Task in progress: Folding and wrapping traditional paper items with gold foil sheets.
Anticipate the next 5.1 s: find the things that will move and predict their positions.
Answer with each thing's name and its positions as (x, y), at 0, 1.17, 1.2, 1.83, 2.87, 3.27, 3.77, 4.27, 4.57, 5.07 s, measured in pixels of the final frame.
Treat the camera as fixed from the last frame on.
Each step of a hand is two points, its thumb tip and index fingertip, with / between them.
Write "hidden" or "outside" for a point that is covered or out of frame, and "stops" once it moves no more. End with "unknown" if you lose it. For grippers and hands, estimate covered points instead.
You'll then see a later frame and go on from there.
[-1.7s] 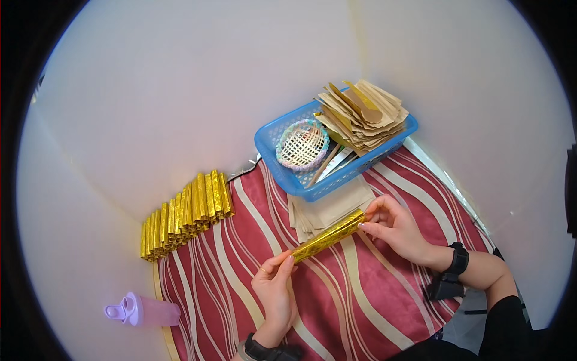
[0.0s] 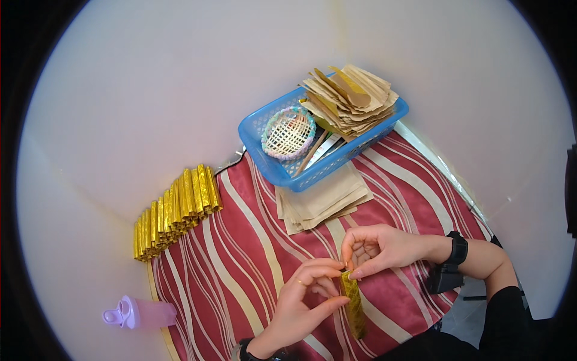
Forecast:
rolled gold foil paper tube: (352, 302) (366, 329) (367, 329) (370, 337) (371, 339) (371, 339) (371, 336) (366, 336) (334, 295) (338, 267)
left hand: (343, 294)/(335, 270) (345, 305)/(346, 294) (345, 305)/(347, 294) (351, 321)/(345, 297) (352, 325)/(348, 303) (353, 323)/(348, 304) (351, 316)/(340, 303) (351, 311)/(338, 297) (340, 286)/(327, 265) (332, 284)/(333, 262)
right hand: (354, 276)/(342, 262) (369, 299)/(358, 290) (369, 299)/(358, 291) (369, 308)/(358, 301) (367, 310)/(359, 302) (368, 309)/(359, 302) (367, 306)/(360, 299) (364, 306)/(357, 299) (356, 270)/(352, 261) (352, 265)/(350, 254)

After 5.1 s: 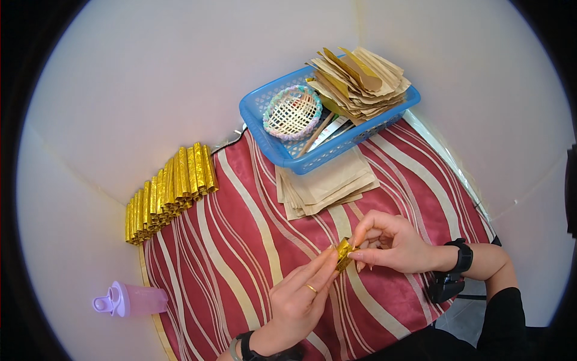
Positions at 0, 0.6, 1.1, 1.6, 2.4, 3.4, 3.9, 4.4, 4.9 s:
rolled gold foil paper tube: (341, 258) (344, 256) (348, 254) (349, 254) (346, 254) (339, 252) (342, 248) (325, 232) (339, 239)
left hand: (333, 275)/(336, 252) (343, 278)/(340, 246) (344, 276)/(343, 241) (345, 278)/(345, 243) (343, 275)/(343, 242) (333, 266)/(334, 251) (331, 262)/(337, 247) (314, 254)/(309, 231) (316, 258)/(318, 240)
right hand: (355, 256)/(354, 244) (354, 259)/(356, 239) (352, 267)/(352, 257) (351, 266)/(359, 255) (352, 265)/(354, 252) (350, 263)/(345, 257) (349, 258)/(345, 254) (360, 221)/(357, 202) (358, 240)/(351, 222)

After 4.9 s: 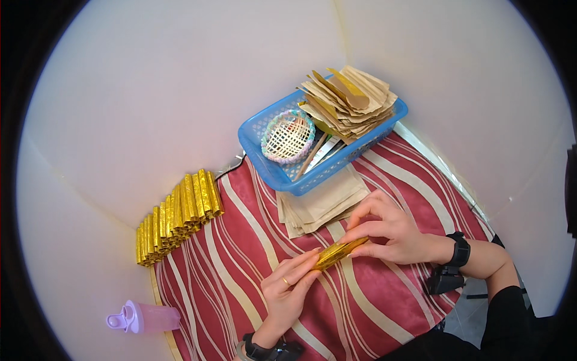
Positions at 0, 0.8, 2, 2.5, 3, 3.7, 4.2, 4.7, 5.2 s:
rolled gold foil paper tube: (336, 253) (331, 255) (323, 240) (324, 237) (306, 228) (141, 246) (144, 241) (144, 244) hidden
left hand: (317, 272)/(317, 255) (317, 273)/(316, 256) (303, 261)/(295, 244) (302, 260)/(292, 238) (281, 251)/(275, 234) (149, 257)/(145, 259) (148, 254)/(139, 253) (156, 252)/(147, 259) (163, 246)/(156, 239)
right hand: (354, 253)/(345, 237) (354, 245)/(348, 239) (352, 234)/(342, 221) (360, 201)/(356, 198) (365, 194)/(361, 200) (362, 191)/(359, 201) (367, 192)/(364, 201) (368, 192)/(367, 202) (358, 193)/(353, 168)

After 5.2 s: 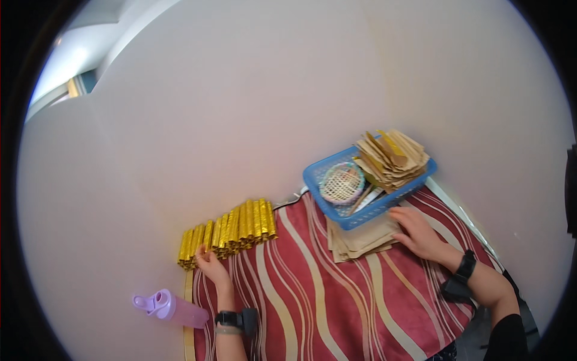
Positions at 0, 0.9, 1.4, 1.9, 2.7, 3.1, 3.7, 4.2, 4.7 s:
gold foil sheet with beige backing: hidden hidden hidden hidden hidden hidden (350, 188) (363, 244) (354, 248)
thin bunch of gold foil paper sheets: hidden hidden hidden hidden hidden hidden (345, 187) (364, 239) (401, 184)
left hand: (210, 254)/(205, 246) (347, 258)/(346, 239) (347, 259)/(347, 240) (347, 262)/(346, 243) (346, 263)/(345, 244) (345, 262)/(346, 243) (310, 241)/(313, 233) (344, 271)/(343, 252) (331, 269)/(336, 251)
right hand: (394, 235)/(393, 214) (388, 226)/(386, 214) (400, 174)/(399, 159) (389, 167)/(385, 157) (383, 169)/(381, 164) (386, 156)/(384, 153) (393, 201)/(383, 198) (392, 252)/(396, 244) (427, 199)/(426, 192)

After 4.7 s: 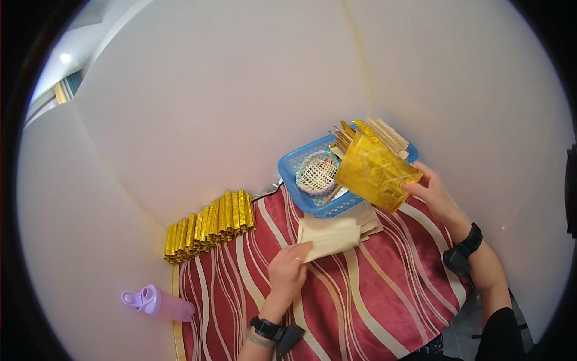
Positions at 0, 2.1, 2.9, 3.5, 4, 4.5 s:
gold foil sheet with beige backing: (329, 238) (343, 265) (339, 272) (339, 271) (342, 271) (361, 293)
thin bunch of gold foil paper sheets: (376, 171) (316, 191) stops
left hand: (306, 259)/(310, 241) (331, 296)/(330, 290) (337, 303)/(334, 296) (339, 305)/(344, 293) (320, 307)/(331, 295) (345, 307)/(345, 287)
right hand: (402, 187)/(402, 179) (373, 287)/(367, 277) (368, 285)/(370, 278) (371, 276)/(369, 268) (389, 282)/(384, 281) (373, 318)/(360, 315)

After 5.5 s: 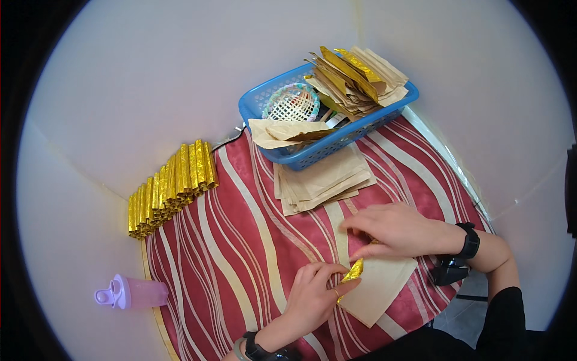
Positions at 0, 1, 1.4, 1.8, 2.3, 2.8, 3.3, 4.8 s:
gold foil sheet with beige backing: (377, 284) (365, 267) (342, 264) (337, 264) (339, 265) (333, 261) (325, 250) (325, 249)
left hand: (339, 292)/(357, 280) (304, 263)/(297, 248) (301, 256)/(299, 245) (296, 258)/(301, 247) (302, 273)/(307, 260) (334, 295)/(328, 256) (317, 283)/(322, 254) (318, 282)/(319, 271)
right hand: (358, 256)/(357, 233) (355, 233)/(349, 224) (351, 229)/(343, 220) (358, 235)/(350, 230) (366, 253)/(355, 235) (363, 276)/(347, 242) (365, 264)/(338, 255) (360, 253)/(356, 239)

